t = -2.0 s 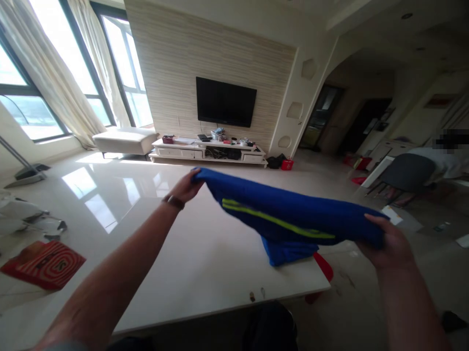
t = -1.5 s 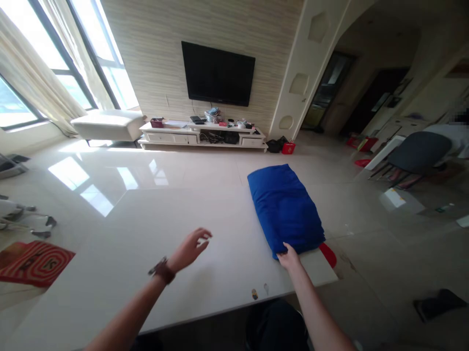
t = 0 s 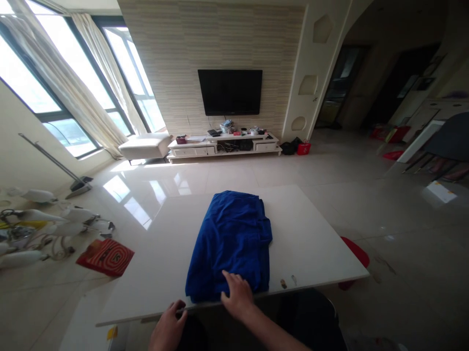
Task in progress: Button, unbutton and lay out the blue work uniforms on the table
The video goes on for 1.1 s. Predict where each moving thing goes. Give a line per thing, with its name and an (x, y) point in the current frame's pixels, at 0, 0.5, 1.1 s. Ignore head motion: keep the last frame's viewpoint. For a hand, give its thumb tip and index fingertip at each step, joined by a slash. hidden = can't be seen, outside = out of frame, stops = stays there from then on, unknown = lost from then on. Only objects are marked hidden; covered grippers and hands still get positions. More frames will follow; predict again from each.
folded blue work trousers: (231, 244) (221, 240) (174, 238)
left hand: (184, 309)/(187, 308) (201, 293)/(209, 261) (152, 290)/(158, 263)
right hand: (224, 295)/(223, 271) (243, 284)/(241, 264) (188, 279)/(190, 257)

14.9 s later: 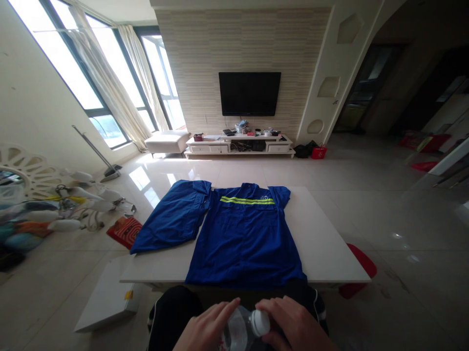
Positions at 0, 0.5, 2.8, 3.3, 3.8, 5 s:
blue work shirt with yellow stripes: (245, 236) (245, 236) (245, 236) (245, 236) (245, 236) (243, 218)
clear plastic bottle: (239, 330) (239, 330) (348, 349) (353, 350) hidden hidden
right hand: (261, 335)/(256, 313) (264, 348)/(266, 324) outside (358, 341)/(362, 348) (328, 271)/(331, 273) (246, 245)/(246, 239)

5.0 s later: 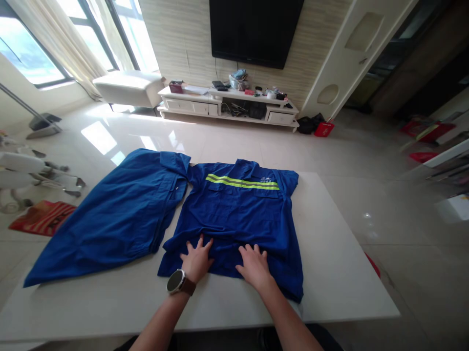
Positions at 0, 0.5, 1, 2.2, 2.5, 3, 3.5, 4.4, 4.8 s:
left hand: (210, 258)/(212, 241) (221, 270)/(225, 238) (224, 236)/(219, 215) (228, 250)/(226, 257) (227, 247)/(225, 268) (233, 245)/(229, 248) (234, 248)/(230, 245) stops
right hand: (238, 264)/(238, 253) (236, 271)/(239, 252) (240, 261)/(241, 246) (232, 283)/(225, 280) (231, 257)/(231, 255) (234, 246)/(230, 247) (236, 244)/(233, 247) stops

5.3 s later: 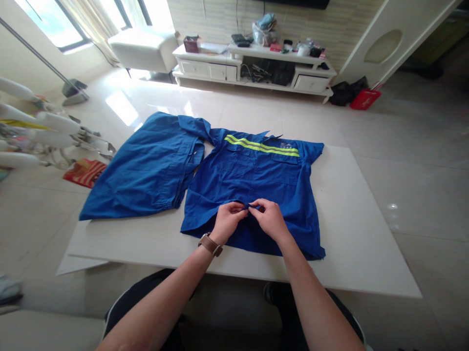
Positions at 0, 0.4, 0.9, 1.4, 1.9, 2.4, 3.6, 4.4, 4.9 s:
left hand: (250, 212)/(248, 208) (253, 214)/(249, 210) (252, 215)/(252, 212) (253, 214)/(251, 212) (251, 212)/(249, 208) (251, 213)/(245, 209) (252, 210)/(245, 212) (237, 235)/(241, 224) (234, 237)/(240, 227)
right hand: (250, 207)/(248, 207) (251, 207)/(249, 209) (250, 207)/(251, 211) (250, 205)/(251, 210) (249, 203)/(252, 208) (248, 204)/(250, 208) (254, 203)/(257, 208) (247, 226)/(249, 225) (244, 229)/(243, 227)

